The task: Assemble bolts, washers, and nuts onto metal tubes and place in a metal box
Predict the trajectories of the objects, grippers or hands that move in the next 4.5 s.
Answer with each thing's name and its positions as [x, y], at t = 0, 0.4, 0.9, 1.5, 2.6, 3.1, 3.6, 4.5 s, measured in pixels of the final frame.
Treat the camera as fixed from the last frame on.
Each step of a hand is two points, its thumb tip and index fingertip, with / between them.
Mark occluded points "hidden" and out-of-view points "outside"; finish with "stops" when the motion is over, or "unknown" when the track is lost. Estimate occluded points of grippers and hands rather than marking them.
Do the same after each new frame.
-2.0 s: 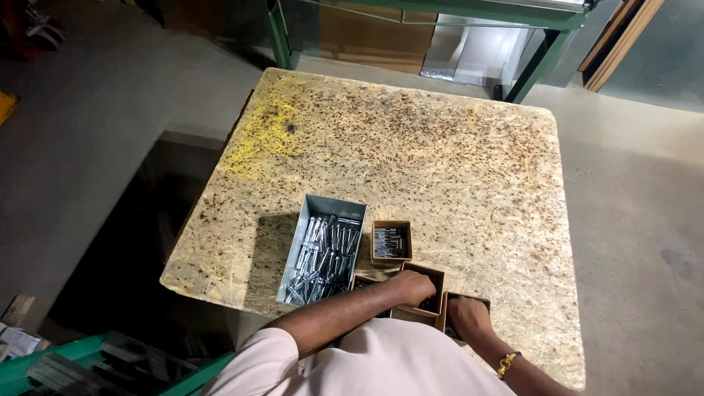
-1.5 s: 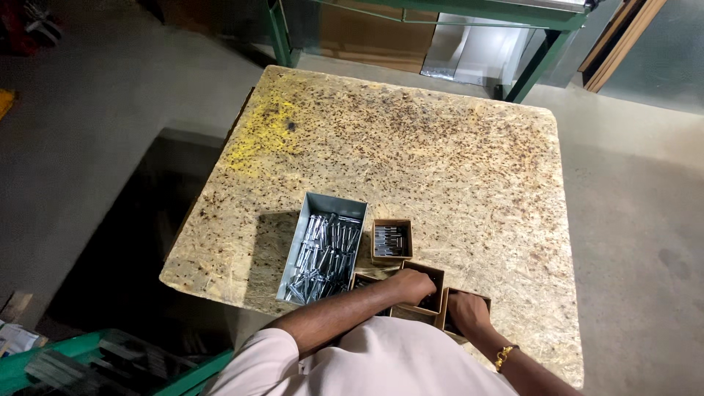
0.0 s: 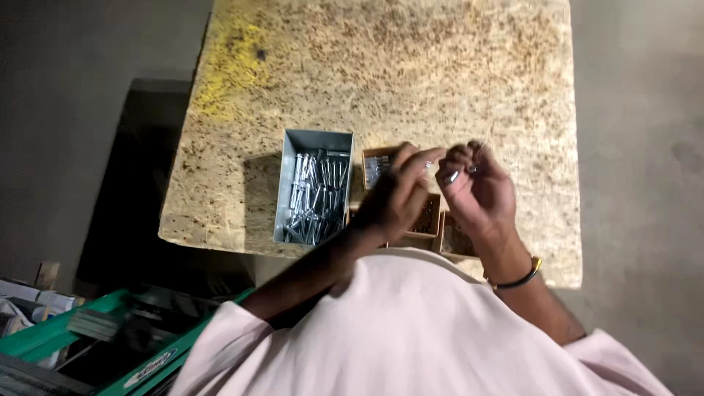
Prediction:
silver bolt: hidden [407, 189] [380, 177] [385, 176] [376, 200] hidden hidden hidden
silver metal tube: [453, 176] [437, 165] [405, 158] [403, 156] [422, 188] hidden hidden [396, 202]
small metal washer: [472, 169] [452, 162] [440, 167] [427, 173] hidden hidden hidden hidden
left hand: [423, 178]/[445, 154] [432, 188]/[423, 168] [398, 176]/[388, 173] [395, 174]/[384, 175] [396, 198]/[400, 188] [412, 201]/[404, 175] [400, 186]/[387, 199] [419, 213]/[405, 194]
right hand: [480, 148]/[476, 144] [466, 140]/[451, 134] [456, 161]/[455, 163] [431, 168]/[422, 161] [432, 180]/[438, 199] [403, 197]/[390, 190] [427, 179]/[405, 166] [414, 185]/[387, 152]

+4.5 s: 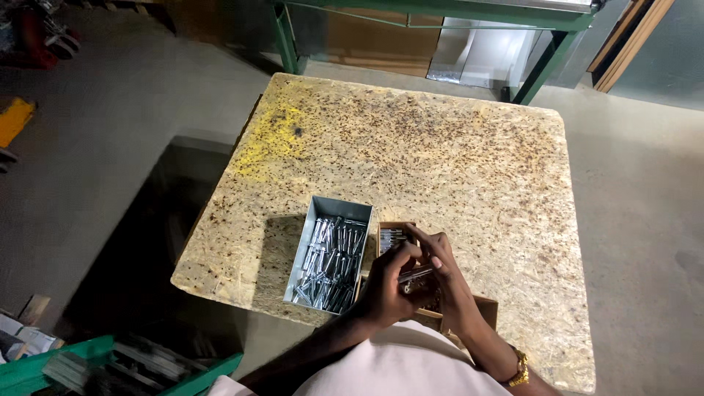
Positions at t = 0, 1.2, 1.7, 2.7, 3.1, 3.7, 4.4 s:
silver metal tube: [415, 274] [401, 262] [398, 262] [402, 262] [405, 263] [397, 276] [369, 272]
small metal washer: hidden [417, 257] [415, 256] [419, 258] [421, 259] [411, 273] hidden
small metal nut: hidden [439, 251] [445, 249] [434, 248] [428, 248] [421, 266] [398, 270]
left hand: [435, 287]/[424, 267] [421, 263]/[418, 250] [418, 263]/[415, 250] [418, 263]/[422, 243] [420, 264]/[423, 253] [407, 278]/[411, 271] [381, 280]/[379, 272]
right hand: [434, 259]/[409, 227] [444, 246]/[438, 249] [442, 249]/[428, 240] [460, 239]/[444, 244] [436, 248]/[428, 235] [415, 276]/[416, 260] [402, 260]/[394, 273]

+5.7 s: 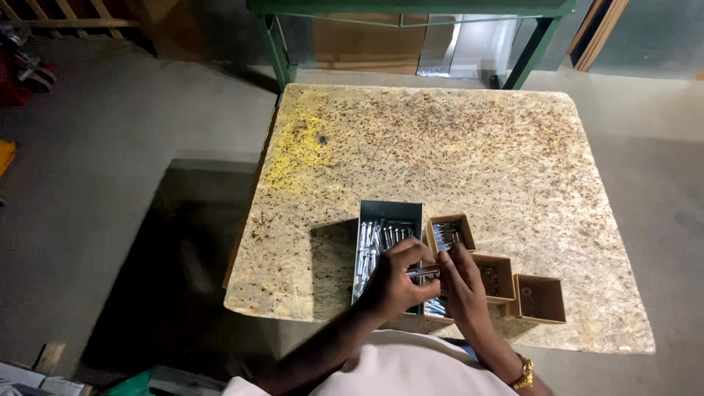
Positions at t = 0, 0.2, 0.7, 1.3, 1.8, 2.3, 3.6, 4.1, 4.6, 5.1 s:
silver metal tube: [422, 273] [437, 264] [496, 261] [527, 265] [501, 251] [456, 242] [450, 261] hidden hidden hidden
small metal nut: [439, 272] [453, 260] [504, 255] [506, 252] [508, 249] [471, 246] [462, 260] hidden hidden hidden
left hand: [437, 278]/[437, 267] [453, 275]/[450, 257] [513, 268]/[507, 253] [548, 267]/[541, 254] [515, 252]/[512, 240] [472, 249]/[471, 236] [463, 266]/[460, 251] [385, 253]/[383, 250] [392, 241]/[397, 234] [425, 287]/[427, 281]
right hand: [442, 256]/[451, 273] [476, 250]/[445, 243] [510, 247]/[500, 264] [537, 245]/[538, 265] [514, 234]/[511, 260] [481, 239]/[473, 253] [467, 252]/[460, 264] [487, 247]/[490, 258] [538, 289]/[541, 294] [508, 301]/[515, 272]

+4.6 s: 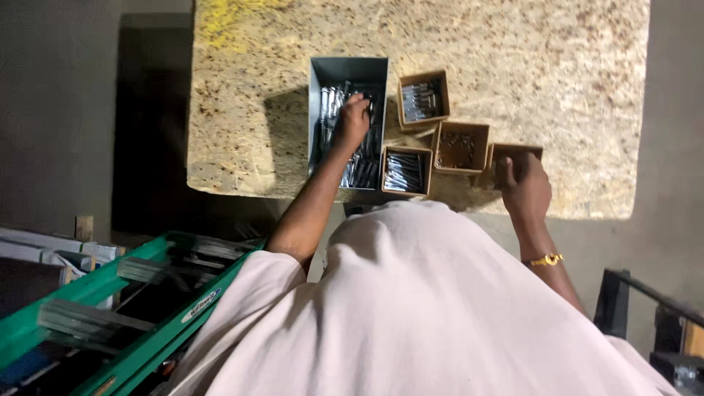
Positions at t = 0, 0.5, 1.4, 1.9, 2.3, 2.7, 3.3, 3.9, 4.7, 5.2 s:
silver bolt: hidden hidden [413, 173] [395, 161] [392, 126] [423, 121] hidden hidden hidden hidden
silver metal tube: hidden hidden hidden hidden [449, 96] [456, 107] [452, 116] [509, 128] [579, 193] [577, 174]
left hand: [363, 110]/[369, 101] [393, 162]/[395, 156] [406, 177]/[403, 170] [390, 166]/[387, 161] [383, 134]/[380, 126] [422, 129]/[422, 117] [465, 156]/[464, 143] [471, 119]/[466, 119] [510, 168]/[509, 176] [503, 168]/[502, 174]
right hand: [511, 162]/[516, 167] [480, 174]/[494, 143] [423, 92]/[416, 80] [416, 84]/[406, 80] [464, 90]/[449, 87] [472, 91]/[461, 93] [458, 106]/[446, 93] [512, 121]/[512, 132] [583, 179]/[581, 180] [574, 161]/[578, 166]

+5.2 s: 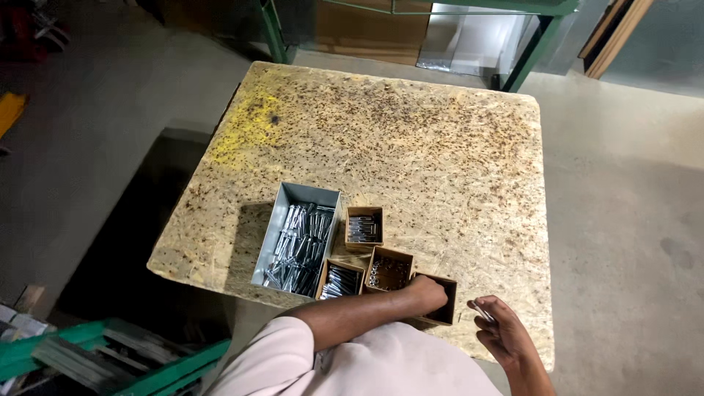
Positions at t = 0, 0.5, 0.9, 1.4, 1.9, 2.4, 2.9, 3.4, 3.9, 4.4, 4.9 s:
silver metal tube: [483, 312] [465, 283] [448, 273] [458, 287] [463, 291] [461, 287] [455, 286] [456, 289] [419, 279] hidden hidden
left hand: [432, 299]/[432, 305] [455, 270]/[454, 267] [433, 267]/[440, 265] [397, 285]/[398, 287] [396, 282]/[399, 278] [401, 277]/[402, 277] [396, 275]/[400, 278] [404, 266]/[407, 263] [406, 272]/[399, 260] [396, 272]/[390, 260] [379, 271]/[375, 246]
right hand: [480, 299]/[483, 304] [466, 278]/[469, 268] [454, 259]/[445, 253] [454, 272]/[456, 270] [459, 276]/[461, 276] [455, 273]/[458, 273] [451, 271]/[452, 274] [452, 275]/[454, 277] [416, 272]/[413, 273] [401, 262]/[402, 268] [398, 260]/[400, 265]

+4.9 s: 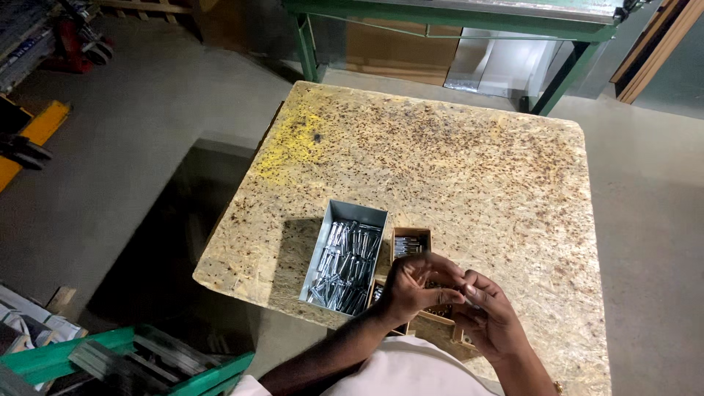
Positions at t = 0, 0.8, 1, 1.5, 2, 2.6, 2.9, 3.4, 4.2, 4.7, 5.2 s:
silver metal tube: hidden [458, 299] [456, 299] [456, 300] [457, 303] [442, 292] [427, 289] [399, 270] [388, 261] hidden hidden
left hand: [462, 302]/[455, 275] [448, 297]/[431, 256] [441, 293]/[430, 263] [424, 287]/[420, 260] [443, 298]/[428, 278] [425, 280]/[407, 262] [414, 281]/[393, 263] [382, 258]/[359, 250] [375, 243]/[350, 245] [366, 255]/[362, 248] [380, 277]/[376, 272]
right hand: [466, 288]/[468, 293] [454, 287]/[455, 290] [453, 286]/[454, 288] [453, 288]/[455, 292] [456, 289]/[459, 300] [435, 305]/[438, 294] [440, 285]/[417, 296] [413, 269]/[398, 287] [401, 259]/[389, 281] [401, 280]/[407, 278] [450, 308]/[453, 285]

